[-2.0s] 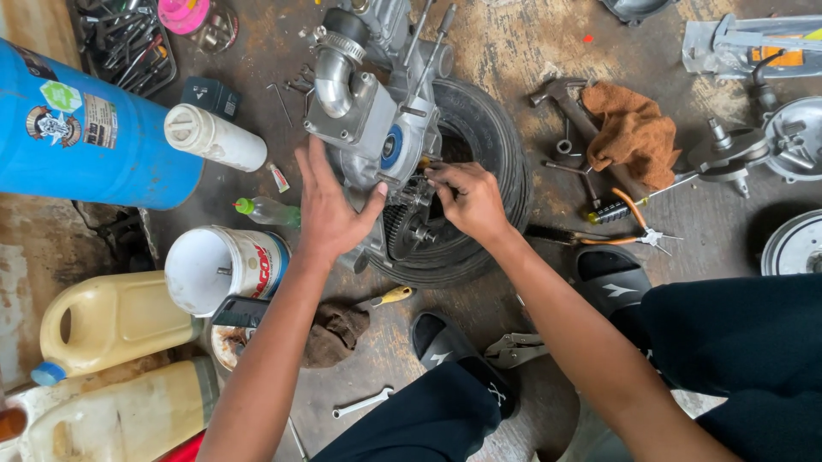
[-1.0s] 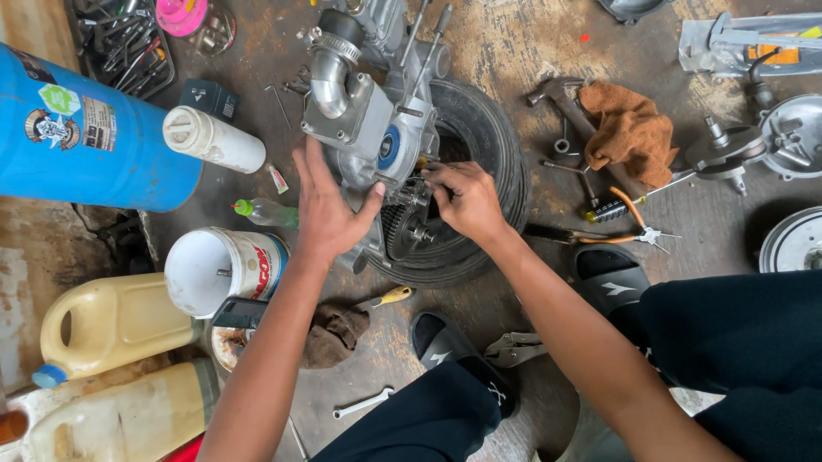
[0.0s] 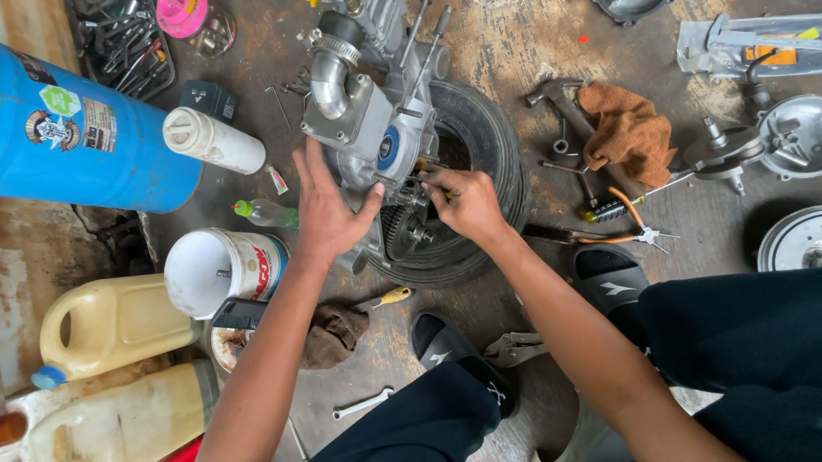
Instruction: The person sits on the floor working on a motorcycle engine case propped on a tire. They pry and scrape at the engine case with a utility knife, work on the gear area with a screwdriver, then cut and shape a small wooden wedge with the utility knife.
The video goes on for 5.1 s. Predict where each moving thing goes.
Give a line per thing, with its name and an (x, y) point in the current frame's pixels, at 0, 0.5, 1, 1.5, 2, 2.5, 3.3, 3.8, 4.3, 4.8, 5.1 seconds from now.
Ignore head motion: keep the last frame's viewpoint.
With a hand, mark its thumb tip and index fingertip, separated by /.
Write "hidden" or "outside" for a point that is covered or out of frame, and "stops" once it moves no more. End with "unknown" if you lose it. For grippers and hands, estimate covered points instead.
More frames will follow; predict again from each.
yellow utility knife: (439, 190) (450, 183) (451, 176) (448, 189) (439, 186) (428, 183) stops
left hand: (378, 188)/(312, 128) (378, 188)/(313, 127) (375, 189)/(313, 128) (392, 191)/(306, 134) stops
right hand: (429, 189)/(427, 180) (449, 192)/(450, 176) (455, 182)/(452, 178) (439, 190)/(444, 177) (433, 188)/(435, 176) (433, 187)/(428, 179) (429, 184)/(429, 182) (432, 180)/(432, 180) stops

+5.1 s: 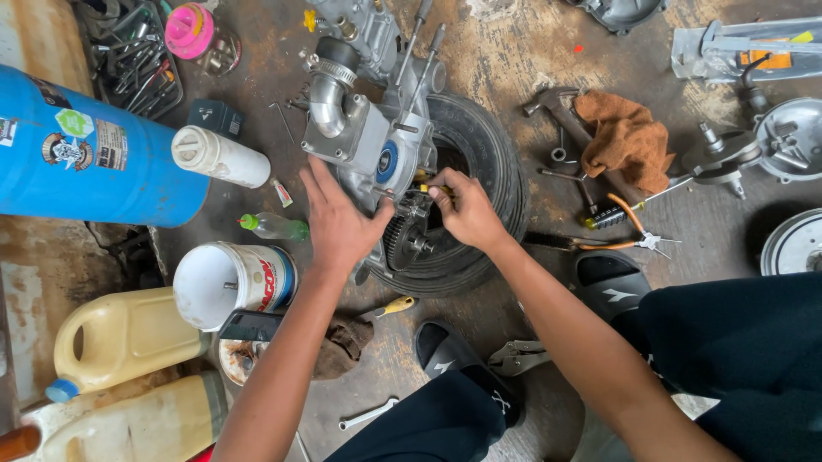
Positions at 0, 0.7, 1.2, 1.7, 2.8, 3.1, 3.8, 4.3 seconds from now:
yellow utility knife: (426, 189) (425, 188) (426, 188) (425, 191) (429, 187) (429, 187) (443, 194) (467, 168)
right hand: (431, 190)/(431, 187) (430, 190)/(430, 186) (430, 189)/(431, 186) (430, 192)/(430, 189) (431, 189)/(432, 183) (434, 190)/(435, 186) (446, 200)/(451, 193) (475, 173)/(471, 165)

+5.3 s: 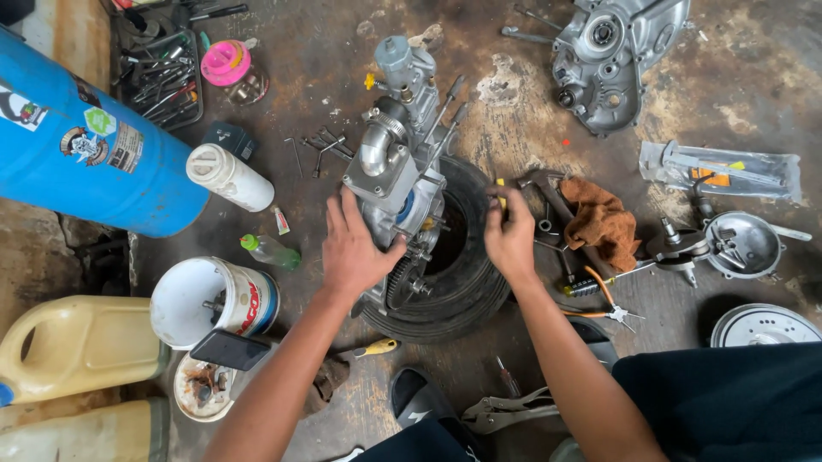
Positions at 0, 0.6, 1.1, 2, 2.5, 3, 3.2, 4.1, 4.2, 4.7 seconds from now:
yellow utility knife: (501, 195) (449, 199) (441, 214) (489, 209) (475, 250) (491, 247) (484, 252) (454, 251) (447, 247) (445, 245)
left hand: (401, 239)/(343, 185) (401, 239)/(344, 184) (401, 240)/(343, 185) (398, 237)/(348, 183) (389, 219)/(358, 179) (400, 216)/(344, 175) (376, 212)/(352, 175) (379, 210)/(369, 185) (380, 209)/(370, 183) (392, 211)/(382, 184)
right hand: (495, 206)/(489, 192) (452, 224)/(425, 194) (444, 246)/(416, 223) (482, 226)/(496, 191) (470, 232)/(470, 217) (507, 227)/(478, 204) (498, 233)/(473, 208) (428, 252)/(433, 233) (423, 251)/(426, 232) (426, 248)/(428, 228)

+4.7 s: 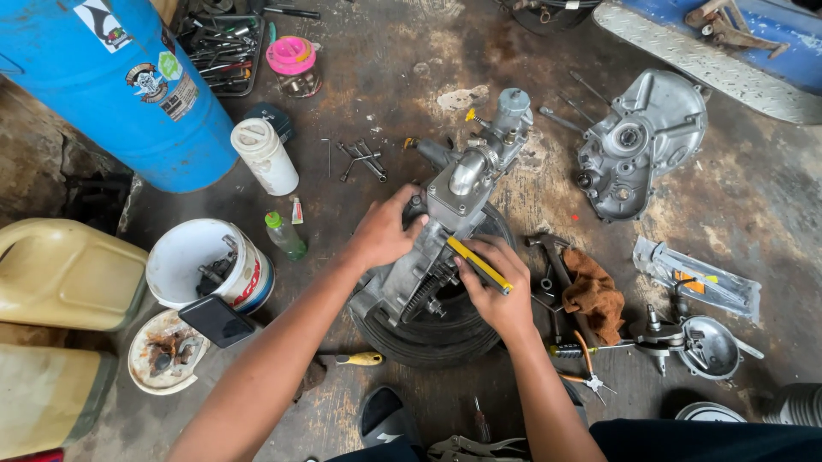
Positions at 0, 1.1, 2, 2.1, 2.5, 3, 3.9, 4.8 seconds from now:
silver engine case with carburetor: (442, 210) (457, 216) (459, 218) (459, 217) (460, 216) (460, 215) (445, 203) (434, 201)
yellow utility knife: (478, 263) (496, 264) (498, 270) (498, 268) (500, 265) (539, 271) (548, 258) (501, 315)
left hand: (424, 222)/(422, 196) (441, 223)/(438, 198) (442, 224)/(441, 199) (443, 224)/(441, 200) (444, 225)/(442, 198) (444, 224)/(441, 199) (454, 232)/(409, 184) (428, 226)/(377, 180)
right hand: (458, 261)/(467, 243) (472, 260)/(480, 246) (476, 261)/(484, 249) (475, 260)/(484, 247) (476, 259)/(486, 248) (517, 258)/(519, 253) (533, 259)/(537, 251) (519, 287)/(525, 286)

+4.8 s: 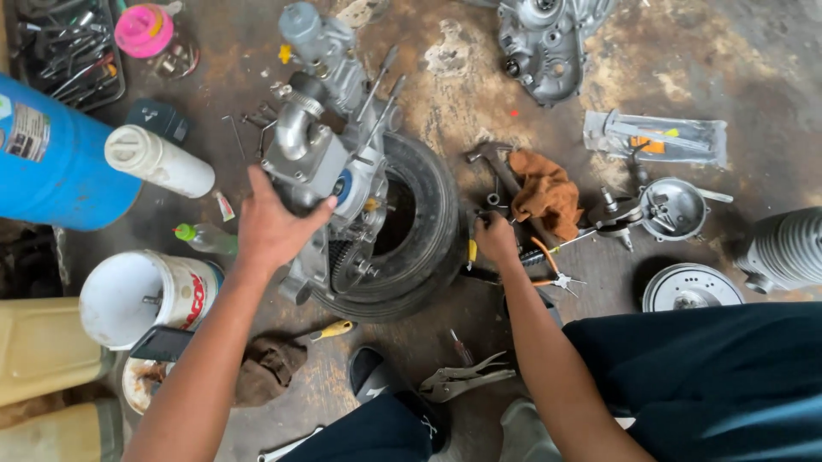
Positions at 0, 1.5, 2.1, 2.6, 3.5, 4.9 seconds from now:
yellow utility knife: (473, 249) (466, 265) stops
orange-handled needle-nose pliers: (550, 272) (526, 282) (541, 251) (499, 186) (475, 213) (433, 229)
left hand: (334, 204)/(263, 172) (320, 206)/(264, 181) (323, 209)/(267, 181) (338, 211)/(285, 177) (343, 211)/(268, 176) (343, 207)/(266, 172)
right hand: (478, 218)/(486, 214) (514, 253)/(524, 242) (530, 222)/(536, 215) (479, 198)/(482, 181) (491, 189)/(455, 194) (435, 239)/(468, 245)

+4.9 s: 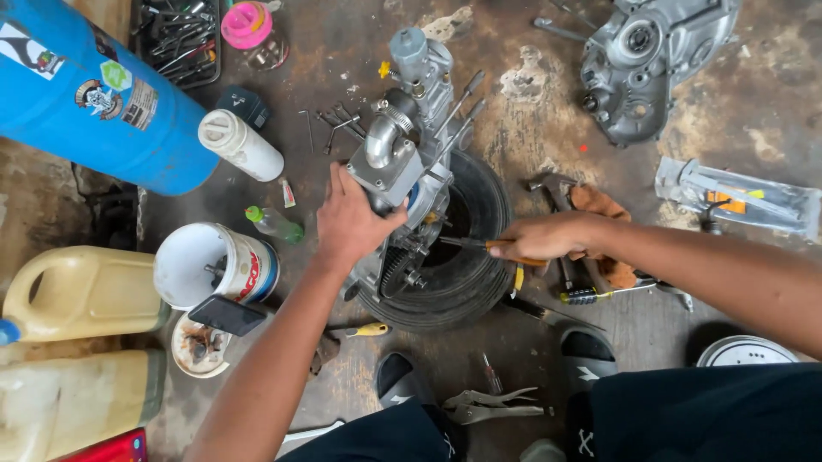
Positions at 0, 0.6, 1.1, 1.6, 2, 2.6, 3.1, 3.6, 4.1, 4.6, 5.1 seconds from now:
silver engine case with carburetor: (403, 177) (402, 179) (402, 180) (404, 182) (402, 177) (419, 212) stops
orange-handled needle-nose pliers: (488, 245) (476, 241) (473, 238) (473, 236) (535, 258) (588, 304) (590, 270) (583, 249) (598, 309) (595, 313) (589, 312)
small wooden wedge: (433, 218) (433, 218) (432, 221) (436, 220) (474, 243) (486, 286) (475, 318) (491, 330) (523, 352) (524, 359) (521, 362)
left hand: (404, 207)/(338, 164) (405, 211)/(342, 165) (408, 209)/(348, 172) (409, 210)/(347, 173) (405, 210)/(346, 172) (440, 288)/(428, 252) (473, 335)/(473, 304) (485, 346)/(487, 306) (512, 370)/(525, 347) (514, 379)/(530, 367) (508, 375)/(523, 351)
right hand: (488, 253)/(522, 265) (463, 228)/(478, 257) (459, 228)/(474, 254) (461, 228)/(478, 254) (527, 253)/(562, 270) (600, 297)/(591, 327) (638, 323)/(592, 283) (615, 287)/(559, 251) (574, 361)/(558, 332) (574, 368)/(554, 342) (566, 367)/(558, 349)

